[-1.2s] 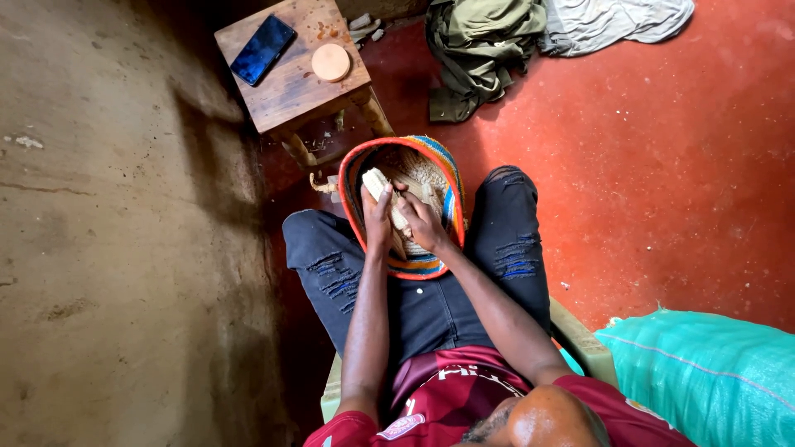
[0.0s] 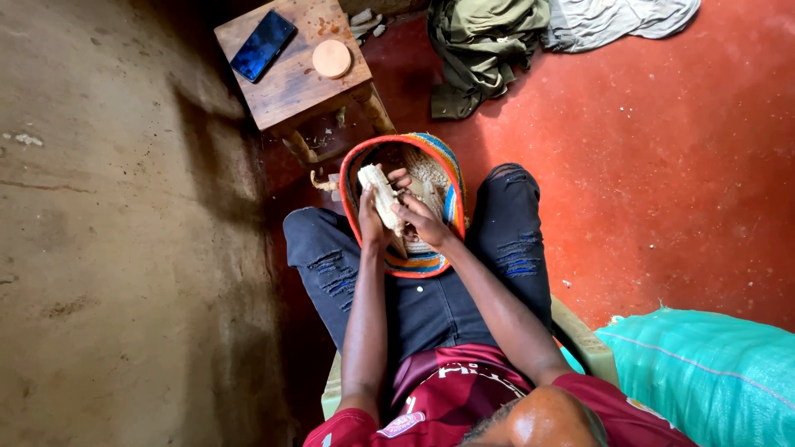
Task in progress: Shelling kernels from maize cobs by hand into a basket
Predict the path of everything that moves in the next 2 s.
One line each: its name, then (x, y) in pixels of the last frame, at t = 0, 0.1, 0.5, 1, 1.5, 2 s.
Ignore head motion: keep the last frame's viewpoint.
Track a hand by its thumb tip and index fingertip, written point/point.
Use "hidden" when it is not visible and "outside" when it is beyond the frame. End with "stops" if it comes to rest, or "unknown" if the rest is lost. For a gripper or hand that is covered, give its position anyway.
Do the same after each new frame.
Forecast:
white maize cob: (381, 196) (388, 194) (396, 192) stops
left hand: (374, 183)/(382, 165) (377, 182)/(382, 164) (388, 182)/(390, 169) (392, 188)/(393, 170) stops

